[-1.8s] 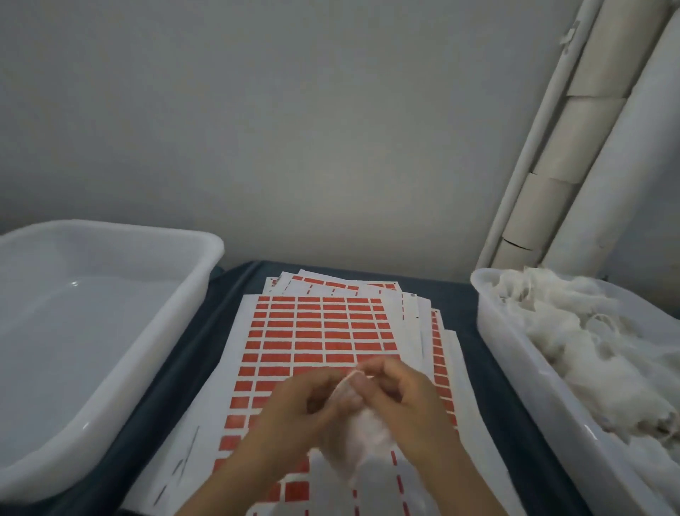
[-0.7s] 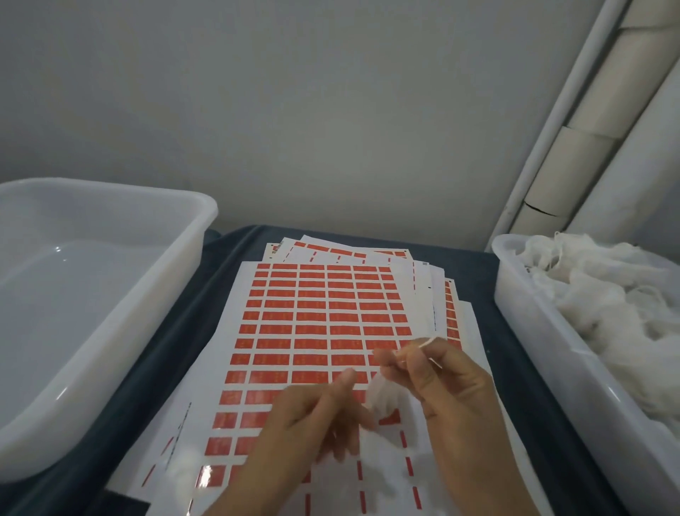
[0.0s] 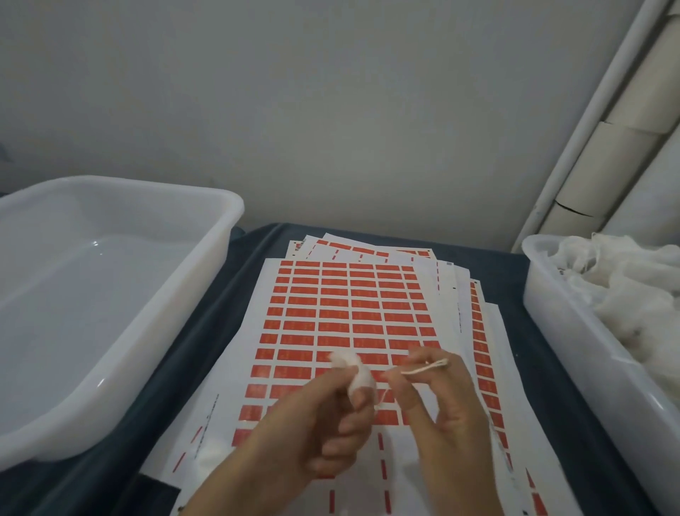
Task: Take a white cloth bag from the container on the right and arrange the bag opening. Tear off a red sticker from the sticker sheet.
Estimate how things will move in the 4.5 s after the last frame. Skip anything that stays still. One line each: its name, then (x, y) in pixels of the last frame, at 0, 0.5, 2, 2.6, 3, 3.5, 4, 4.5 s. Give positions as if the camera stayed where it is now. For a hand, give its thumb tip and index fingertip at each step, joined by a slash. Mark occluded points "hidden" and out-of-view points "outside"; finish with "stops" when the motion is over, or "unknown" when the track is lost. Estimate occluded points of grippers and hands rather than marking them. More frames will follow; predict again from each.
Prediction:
white cloth drawstring bag: (358, 380) (399, 415) (400, 420) (392, 416) (401, 426) (321, 405) (306, 421) (304, 419)
red sticker: hidden hidden hidden hidden hidden (412, 418) (411, 410) (403, 397)
left hand: (359, 370)/(364, 415) (399, 411)/(393, 406) (359, 359)/(347, 334) (388, 392)/(387, 398) (342, 371)/(346, 364) (324, 347)/(338, 349) (415, 416)/(408, 392) (416, 400)/(407, 382)
right hand: (383, 375)/(382, 369) (402, 374)/(395, 371) (403, 377)/(381, 369) (392, 383)/(369, 366) (382, 393)/(367, 367) (449, 352)/(449, 354) (440, 399)/(448, 384) (424, 399)/(433, 381)

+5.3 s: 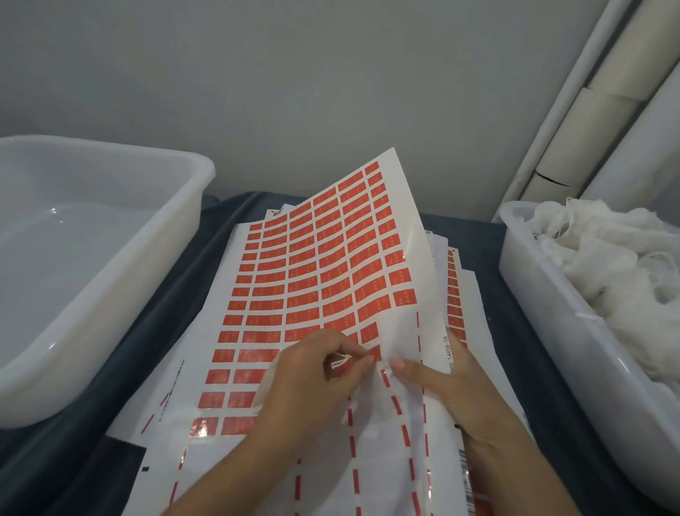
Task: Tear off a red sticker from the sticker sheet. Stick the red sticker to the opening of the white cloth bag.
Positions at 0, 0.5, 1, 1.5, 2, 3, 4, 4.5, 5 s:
white cloth drawstring bag: (267, 385) (299, 387) (333, 390) (327, 382) (322, 376) (311, 364) (314, 410) (312, 409) (318, 412)
red sticker: (372, 354) (361, 351) (385, 360) (413, 323) (389, 290) (373, 346) (377, 354) (362, 342) (376, 352)
left hand: (373, 356)/(373, 361) (365, 347)/(360, 351) (377, 384)/(374, 366) (382, 367)/(383, 348) (364, 407)/(372, 334) (358, 342)/(360, 350) (361, 346)/(367, 355) (359, 346)/(357, 351) (368, 356)/(370, 359)
right hand: (396, 356)/(405, 328) (400, 355)/(411, 322) (400, 345)/(381, 374) (418, 338)/(403, 328) (351, 377)/(376, 309) (386, 359)/(365, 349) (386, 363)/(381, 360) (400, 343)/(397, 317) (392, 350)/(385, 338)

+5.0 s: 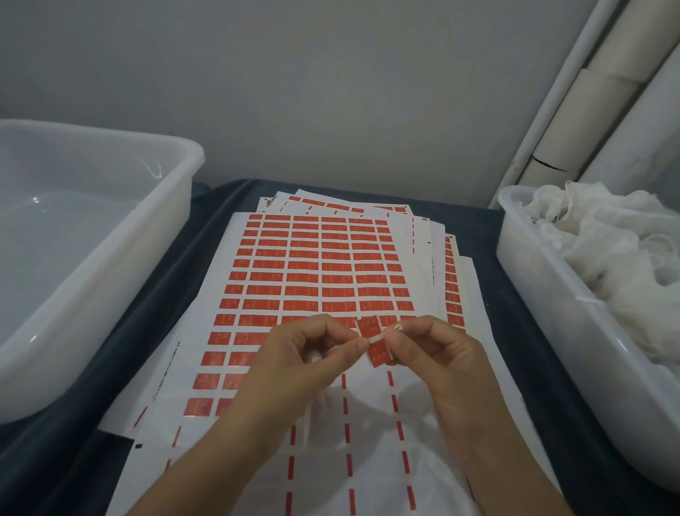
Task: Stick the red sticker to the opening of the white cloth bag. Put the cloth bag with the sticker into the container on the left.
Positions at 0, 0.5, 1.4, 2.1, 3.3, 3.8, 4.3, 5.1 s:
white cloth drawstring bag: (317, 402) (333, 384) (328, 423) (332, 425) hidden hidden outside outside
white cloth drawstring bag: hidden hidden hidden hidden hidden (606, 217) (347, 402) (334, 378)
red sticker: (375, 340) (377, 339) (372, 331) (373, 334) hidden hidden (31, 307) (31, 307)
left hand: (367, 344)/(369, 347) (385, 361)/(381, 333) (366, 344)/(377, 325) (370, 342)/(380, 335) unknown
right hand: (392, 338)/(385, 326) (394, 340)/(388, 331) (389, 338)/(390, 314) (387, 347)/(386, 335) (679, 302)/outside (621, 204)/(622, 212) (348, 343)/(346, 353) (413, 333)/(397, 343)

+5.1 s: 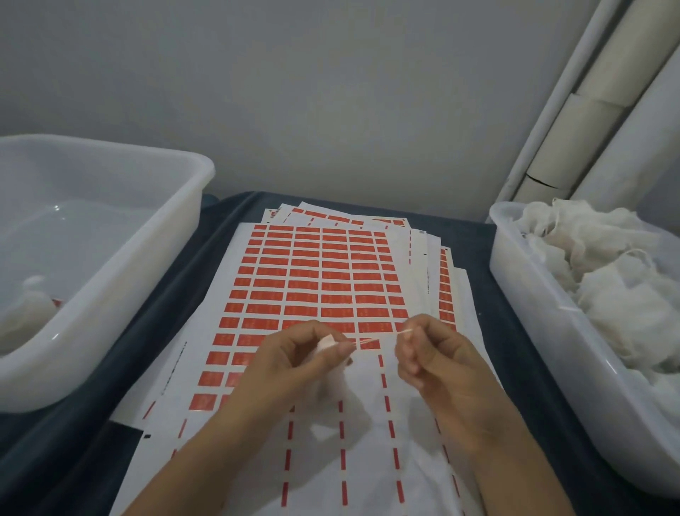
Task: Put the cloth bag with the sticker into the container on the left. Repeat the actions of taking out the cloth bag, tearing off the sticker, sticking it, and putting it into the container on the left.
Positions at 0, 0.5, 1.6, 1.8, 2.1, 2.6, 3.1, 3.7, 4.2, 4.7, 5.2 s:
white cloth drawstring bag: (329, 372) (332, 355) (374, 400) (373, 402) (361, 389) (380, 401) (391, 391) (384, 385) (278, 342) (269, 362) (263, 362)
sheet of red stickers: (310, 331) (310, 331) (310, 331) (310, 331) (310, 331) (310, 331) (310, 331) (310, 331) (310, 331) (310, 331) (294, 329)
left hand: (351, 346)/(353, 341) (325, 316)/(372, 350) (368, 378)/(372, 380) (367, 381)/(370, 381) (356, 368)/(361, 366) (349, 352)/(339, 341) (344, 338)/(342, 316) (303, 318)/(319, 348) (278, 293)/(312, 283) (372, 340)/(364, 308) (366, 343)/(358, 311)
right hand: (403, 333)/(387, 341) (346, 386)/(336, 389) (361, 350)/(364, 321) (368, 359)/(358, 347) (351, 369)/(341, 346) (353, 354)/(337, 350) (364, 343)/(345, 341) (363, 348)/(350, 325) (410, 331)/(422, 314) (408, 333)/(428, 315) (378, 358)/(390, 326)

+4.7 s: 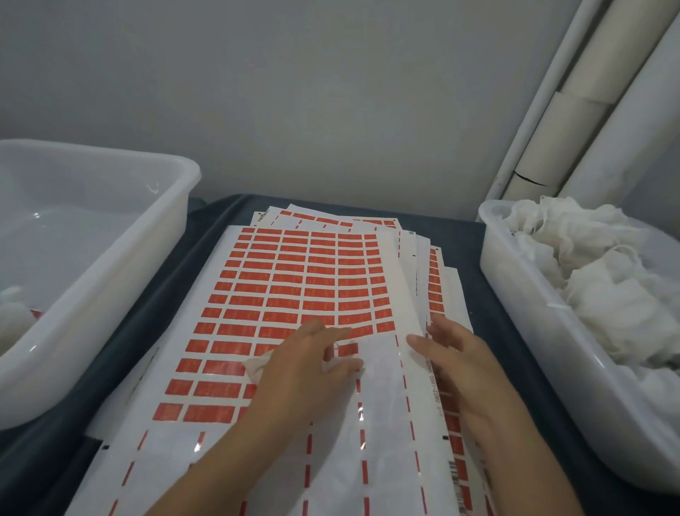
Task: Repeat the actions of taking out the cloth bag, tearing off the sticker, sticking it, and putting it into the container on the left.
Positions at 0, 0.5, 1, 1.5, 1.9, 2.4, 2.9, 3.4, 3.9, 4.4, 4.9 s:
white cloth drawstring bag: (258, 368) (252, 369) (258, 371) (287, 392) (314, 411) (313, 394) (312, 375) (311, 379) (311, 383) (299, 388) (300, 394)
red sticker: (347, 349) (342, 343) (352, 339) (353, 340) (355, 338) (335, 318) (385, 331) (379, 277) (399, 272) (356, 350) (360, 351)
sheet of red stickers: (285, 336) (284, 335) (302, 329) (314, 323) (315, 324) (308, 329) (295, 335) stops
left hand: (364, 343)/(355, 310) (357, 346)/(349, 314) (363, 349)/(360, 320) (360, 349)/(365, 335) (358, 344)/(363, 338) (334, 318)/(331, 314) (374, 357)/(379, 336) (346, 332)/(373, 313) (352, 341)/(354, 336) (352, 336)/(351, 343) (358, 338)/(355, 349)
right hand: (399, 335)/(420, 315) (370, 360)/(381, 328) (369, 344)/(385, 315) (364, 341)/(383, 309) (363, 339)/(386, 302) (382, 330)/(434, 286) (393, 329)/(378, 328) (342, 362)/(371, 292) (372, 339)/(394, 291) (371, 348)/(361, 346) (369, 349)/(364, 345)

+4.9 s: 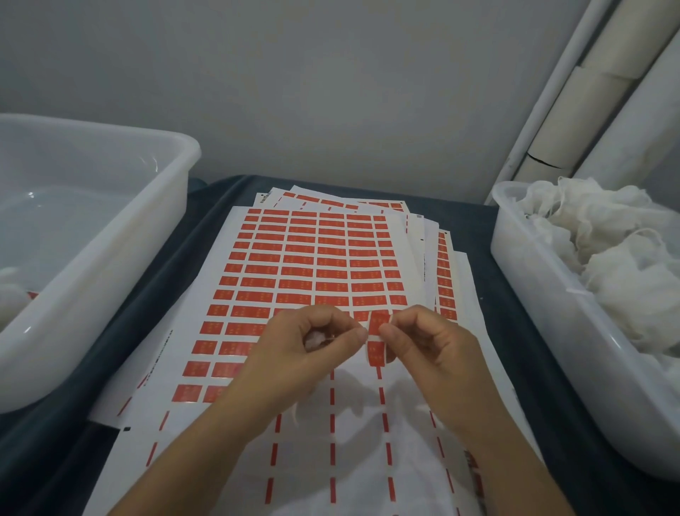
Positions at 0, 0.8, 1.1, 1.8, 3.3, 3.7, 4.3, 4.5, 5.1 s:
white cloth drawstring bag: (308, 381) (303, 383) (304, 384) (313, 345) (322, 409) (284, 353) (188, 334) (149, 326) (2, 296)
red sticker: (377, 338) (364, 324) (367, 326) (379, 325) (372, 320) (305, 247) hidden hidden hidden
left hand: (369, 324)/(366, 335) (357, 322)/(363, 328) (363, 324)/(367, 332) (386, 327)/(374, 300) (360, 325)/(370, 329) (302, 248)/(319, 257) unknown
right hand: (381, 335)/(375, 331) (380, 331)/(372, 308) (387, 336)/(380, 323) (398, 325)/(384, 319) (379, 337)/(375, 325) (416, 312)/(433, 283) unknown

